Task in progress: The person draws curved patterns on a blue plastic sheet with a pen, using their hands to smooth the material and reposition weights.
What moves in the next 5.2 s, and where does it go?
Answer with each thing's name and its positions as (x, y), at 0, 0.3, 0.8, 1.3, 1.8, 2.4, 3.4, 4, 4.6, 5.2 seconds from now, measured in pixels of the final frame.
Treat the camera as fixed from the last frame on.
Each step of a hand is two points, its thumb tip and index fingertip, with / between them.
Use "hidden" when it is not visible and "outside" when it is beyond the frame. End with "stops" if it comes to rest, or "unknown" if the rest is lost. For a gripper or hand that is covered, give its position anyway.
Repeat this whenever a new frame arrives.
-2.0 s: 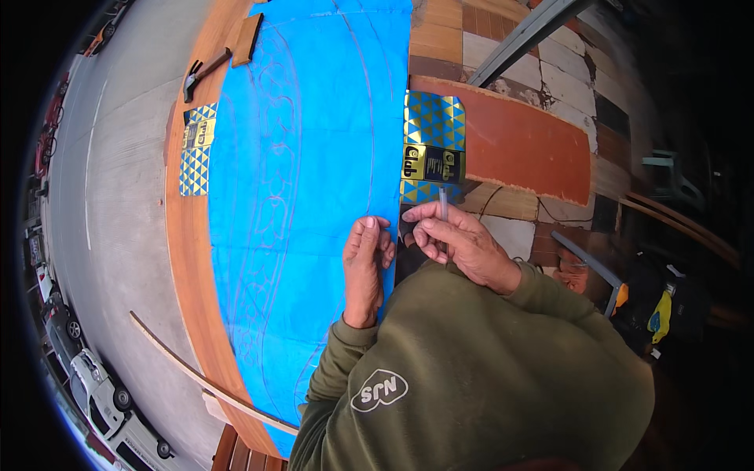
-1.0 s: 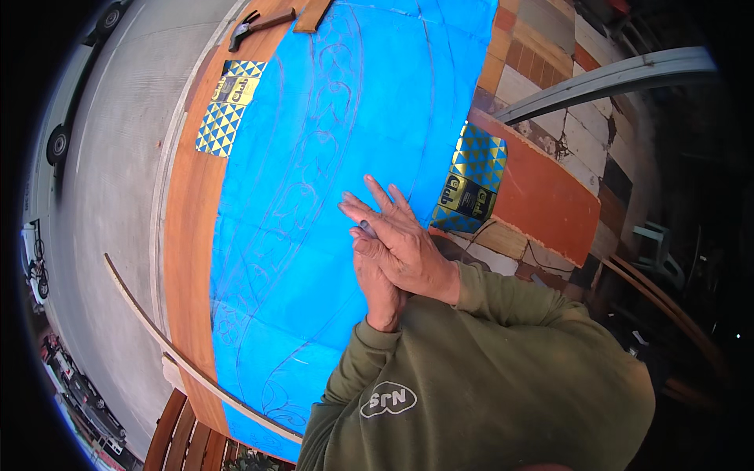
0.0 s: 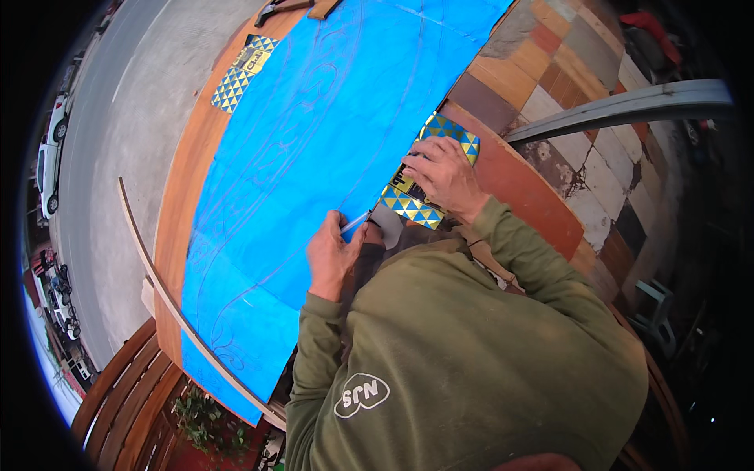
silver ballpoint pen: (355, 224) (358, 228) (365, 241) (366, 244) (368, 247) (369, 247) (370, 246) (371, 247) (368, 244) (220, 102)
left hand: (364, 225)/(343, 226) (358, 226)/(343, 228) (352, 228)/(343, 237) (350, 228)/(341, 238) (353, 233)/(342, 241) (353, 232)/(344, 239) (354, 231)/(344, 239) (354, 232)/(344, 240) (356, 229)/(347, 236) (237, 109)/(220, 106)
right hand: (406, 175)/(406, 164) (410, 170)/(413, 161) (402, 190)/(399, 172) (367, 182)/(361, 170) (368, 172)/(356, 161) (367, 172)/(356, 161) (366, 172)/(357, 161) (361, 172)/(352, 163) (364, 184)/(353, 175) (436, 190)/(461, 164)

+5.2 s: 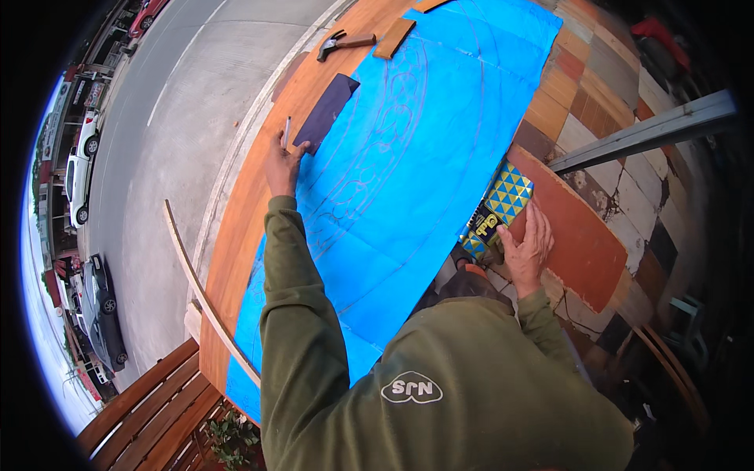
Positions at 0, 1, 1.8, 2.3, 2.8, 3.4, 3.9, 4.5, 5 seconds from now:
silver ballpoint pen: (286, 133) (267, 131) (243, 161) (245, 176) (234, 182) (229, 189) (223, 198) (283, 208) (332, 223)
triangle-patterned carbon paper sheet: (497, 212) (499, 217) (466, 265) (469, 271) (461, 277) (454, 286) stops
triangle-patterned carbon paper sheet: (325, 114) (306, 123) (283, 157) (281, 160) (275, 171) (270, 175) stops
left hand: (305, 142)/(286, 137) (282, 138)/(280, 150) (255, 163)/(261, 171) (263, 178)/(260, 179) (245, 184)/(248, 194) (240, 192)/(243, 198) (235, 193)/(233, 200) (287, 201)/(282, 194) (332, 216)/(328, 212)
right hand: (504, 228)/(526, 203) (493, 248)/(492, 249) (455, 297)/(454, 291) (449, 300)/(449, 296) (449, 307)/(448, 301) (442, 316)/(439, 310) (466, 287)/(461, 280) (477, 270)/(469, 266) (495, 270)/(494, 260)

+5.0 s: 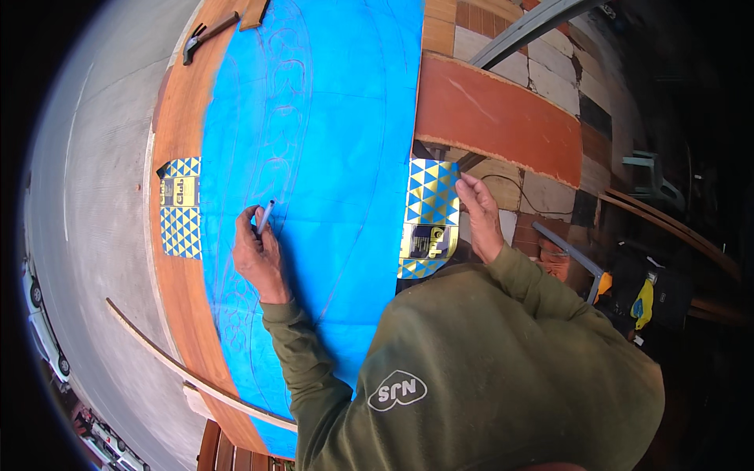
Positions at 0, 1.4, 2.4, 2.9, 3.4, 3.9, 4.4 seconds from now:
silver ballpoint pen: (265, 218) (325, 197) stops
left hand: (262, 213)/(256, 211) (291, 243)/(276, 218) (267, 152)/(232, 136) (275, 153)/(266, 126) (246, 135)/(237, 130) (212, 118)/(211, 116) (222, 115)/(216, 115)
right hand: (462, 184)/(453, 177) (325, 174)/(315, 166) (280, 142)/(270, 141) (278, 120)/(267, 127) (247, 90)/(235, 115) (211, 30)/(213, 17) (210, 42)/(217, 28)

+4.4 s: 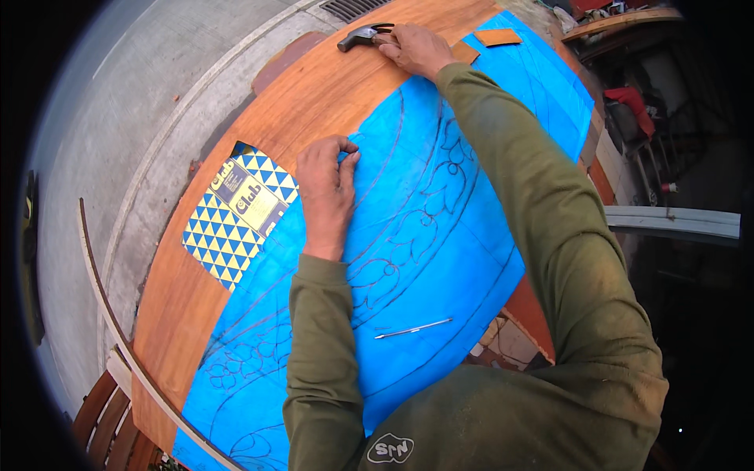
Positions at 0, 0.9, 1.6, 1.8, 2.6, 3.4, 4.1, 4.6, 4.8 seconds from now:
silver ballpoint pen: (413, 329) (413, 329) (413, 329) (413, 329) (398, 314) (391, 156) stops
claw hammer with wooden handle: (379, 39) (419, 153) (517, 196) (532, 235) (541, 278) (548, 289) (541, 291) (548, 313) (529, 314)
left hand: (355, 156)/(350, 150) (357, 158)/(351, 151) (346, 160)/(346, 141) (319, 148)/(321, 124) (359, 318)/(358, 313) (445, 294)/(453, 287) (484, 291)/(481, 288) stops
right hand: (382, 50)/(396, 41) (412, 179)/(421, 148) (518, 220)/(514, 192) (536, 251)/(531, 226) (545, 296)/(540, 271) (549, 304)/(546, 282) (539, 310)/(545, 285) (541, 328)/(559, 314) (529, 326)/(541, 314)

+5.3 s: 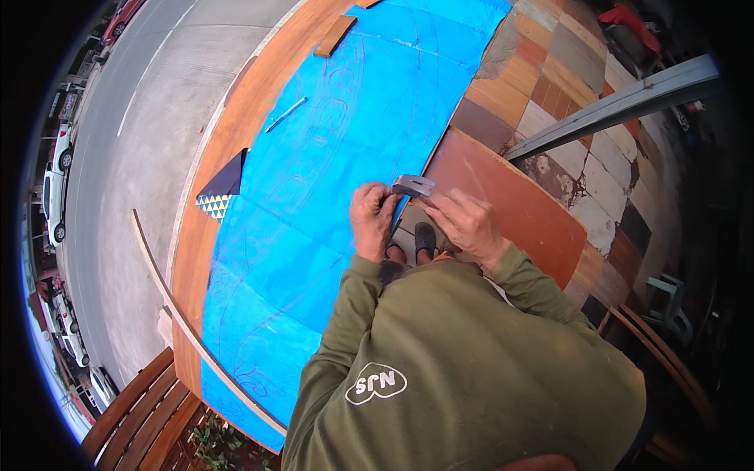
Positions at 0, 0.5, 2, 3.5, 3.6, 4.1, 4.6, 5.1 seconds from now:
silver ballpoint pen: (285, 114) (280, 115) (459, 205) (468, 237) (479, 234) (479, 219) (483, 201) (479, 203)
claw hammer with wooden handle: (422, 195) (440, 91) stops
left hand: (396, 195)/(388, 193) (308, 119)/(303, 103) (362, 226)/(346, 210) (334, 303)/(352, 281) (340, 297)/(345, 277) (389, 287)/(383, 265) (401, 291)/(392, 270) (396, 286)/(391, 276)
right hand: (434, 209)/(435, 196) (431, 97)/(437, 88) (450, 206)/(443, 198) (468, 227)/(462, 214) (476, 223)/(469, 209) (478, 210)/(467, 194) (475, 192)/(471, 180) (470, 197)/(463, 189)

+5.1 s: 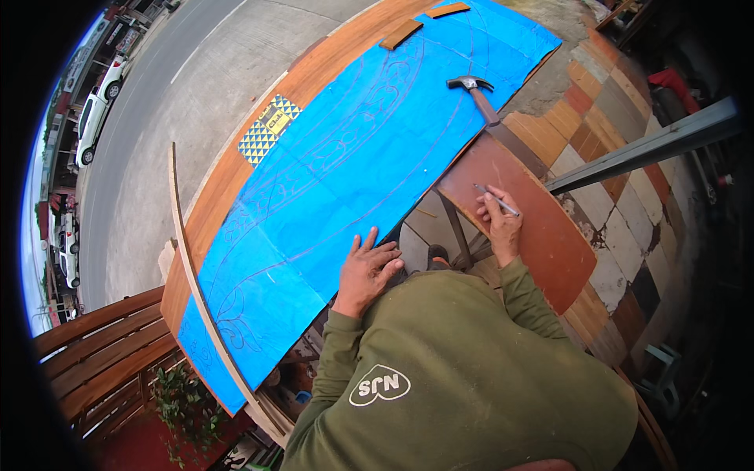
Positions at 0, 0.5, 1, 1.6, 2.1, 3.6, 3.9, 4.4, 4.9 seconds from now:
silver ballpoint pen: (497, 199) (495, 202) (500, 200) (505, 205) (500, 206) (422, 210) (409, 201) (426, 206) (426, 198)
left hand: (402, 262)/(400, 254) (377, 247)/(391, 259) (349, 225)/(379, 242) (360, 217)/(371, 215) (387, 233)/(388, 211) (381, 193)/(377, 166) unknown
right hand: (490, 195)/(485, 189) (486, 198)/(484, 189) (493, 195)/(491, 187) (498, 196)/(496, 187) (491, 194)/(490, 186) (416, 220)/(409, 209) (399, 215)/(392, 197) (414, 220)/(411, 204) (414, 205)/(415, 182)

